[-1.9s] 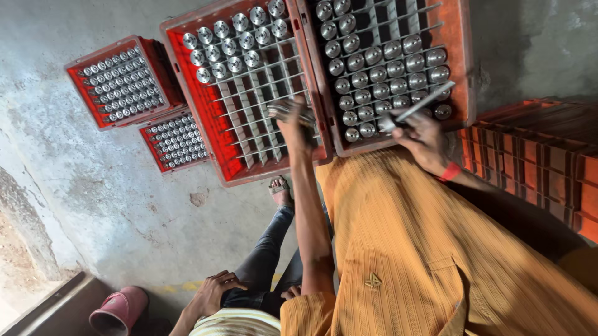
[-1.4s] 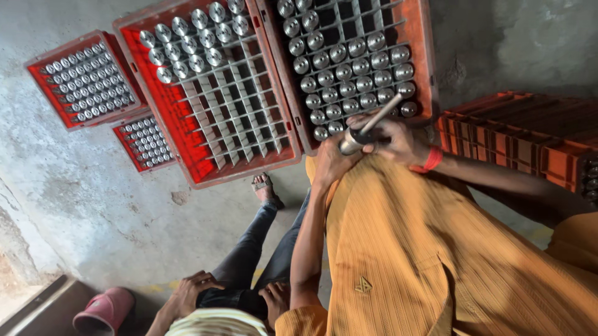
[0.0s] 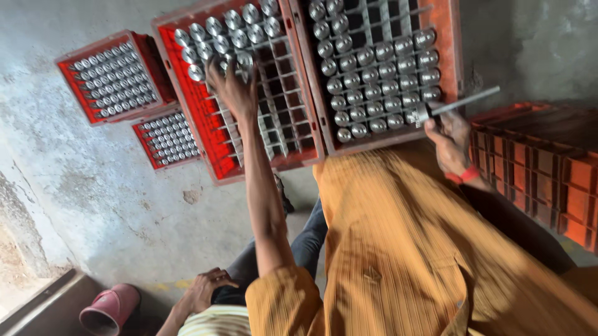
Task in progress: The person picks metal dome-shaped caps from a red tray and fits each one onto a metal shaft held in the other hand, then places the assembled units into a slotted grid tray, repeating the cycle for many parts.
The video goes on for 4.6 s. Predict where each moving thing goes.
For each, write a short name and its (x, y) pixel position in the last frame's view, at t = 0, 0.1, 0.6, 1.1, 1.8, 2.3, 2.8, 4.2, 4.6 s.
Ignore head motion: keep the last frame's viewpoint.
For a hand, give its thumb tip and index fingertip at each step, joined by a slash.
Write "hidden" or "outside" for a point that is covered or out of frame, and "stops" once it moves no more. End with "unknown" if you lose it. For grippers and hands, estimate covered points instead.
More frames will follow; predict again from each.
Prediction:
metal gauge with long shaft: (448, 106) (445, 112) (400, 112) (426, 116) (477, 80) (461, 104) (426, 110) (485, 67) (476, 93)
domed steel cylinder: (244, 62) (238, 81) (363, 145) (390, 142) (357, 41) (362, 37) stops
domed steel cylinder: (227, 65) (227, 65) (227, 65) (227, 65) (227, 65) (227, 63) (258, 115) (375, 30) (382, 30)
left hand: (257, 58)/(233, 49) (253, 80)/(228, 69) (376, 149)/(365, 141) (404, 150)/(395, 134) (341, 55)/(359, 21) (239, 56)/(214, 49) (254, 236)/(256, 210) (360, 38)/(380, 10) (241, 64)/(216, 49)
right hand: (427, 124)/(430, 105) (422, 128)/(424, 111) (388, 142)/(380, 117) (412, 146)/(405, 121) (446, 99)/(450, 79) (434, 121)/(438, 103) (404, 133)/(403, 113) (454, 84)/(461, 67) (449, 105)/(451, 92)

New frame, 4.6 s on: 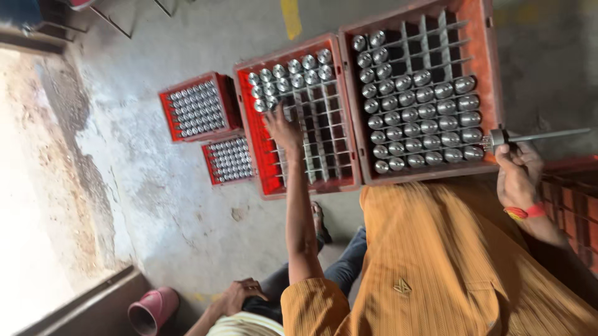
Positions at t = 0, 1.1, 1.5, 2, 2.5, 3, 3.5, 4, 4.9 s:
metal gauge with long shaft: (528, 138) (408, 147) (436, 141) (513, 127) (506, 144) (475, 150) (420, 142) (464, 130) (524, 143)
domed steel cylinder: (273, 104) (382, 179) (408, 168) (445, 71) stops
domed steel cylinder: (260, 105) (260, 105) (260, 105) (260, 105) (263, 106) (264, 134) (391, 171) (421, 158) (470, 64)
left hand: (300, 102)/(282, 89) (399, 179)/(383, 173) (427, 172)/(411, 153) (435, 80)/(461, 52) (275, 105)/(249, 94) (277, 133)/(259, 126) (403, 174)/(390, 167) (437, 161)/(420, 148) (318, 81)/(301, 71)
right hand: (498, 148)/(500, 136) (395, 177)/(388, 155) (430, 160)/(425, 141) (482, 141)/(486, 128) (477, 156)/(478, 144) (451, 164)/(452, 148) (405, 168)/(401, 147) (449, 150)/(447, 132) (491, 155)/(496, 142)

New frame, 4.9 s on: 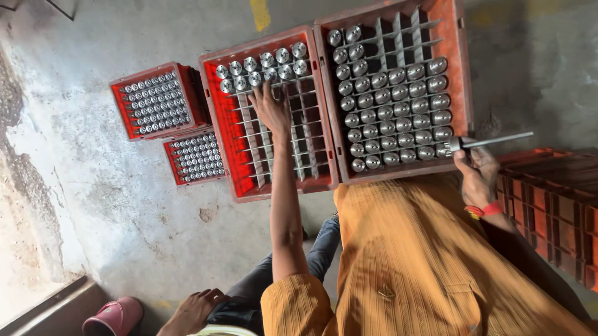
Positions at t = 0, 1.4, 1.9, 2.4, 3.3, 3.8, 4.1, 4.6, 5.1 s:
metal gauge with long shaft: (484, 142) (402, 153) (472, 113) (471, 136) (404, 141) (409, 148) (443, 129) (497, 123) (473, 150)
domed steel cylinder: (285, 72) (383, 175) (375, 68) stops
domed steel cylinder: (300, 67) (300, 67) (300, 67) (300, 68) (354, 161) (387, 176) (406, 156) (371, 42) (375, 48)
left hand: (289, 78)/(271, 66) (398, 181)/(390, 165) (371, 75)/(375, 39) (309, 69)/(295, 60) (368, 158)/(359, 154) (406, 182)/(395, 167) (421, 165)/(412, 144) (374, 44)/(384, 19) (308, 52)/(292, 39)
right hand: (455, 153)/(460, 141) (396, 175)/(387, 155) (447, 130)/(449, 114) (446, 149)/(449, 135) (390, 164)/(389, 145) (404, 174)/(395, 155) (430, 151)/(426, 133) (469, 139)/(475, 123) (450, 163)/(454, 148)

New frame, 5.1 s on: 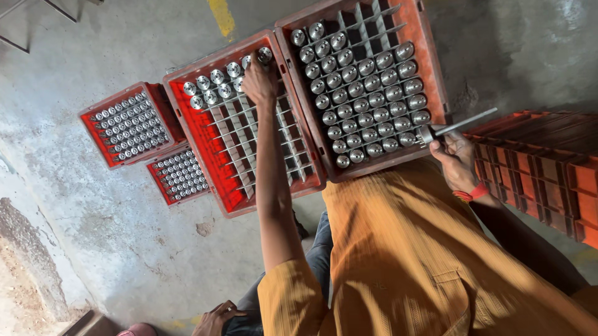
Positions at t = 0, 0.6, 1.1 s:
metal gauge with long shaft: (450, 128) (400, 129) (378, 144)
domed steel cylinder: (264, 55) (313, 131) (361, 168)
left hand: (273, 55)/(255, 43) (334, 125)/(323, 128) (377, 168)/(363, 158)
right hand: (430, 144)/(432, 129) (386, 153)/(383, 135) (374, 167)/(366, 149)

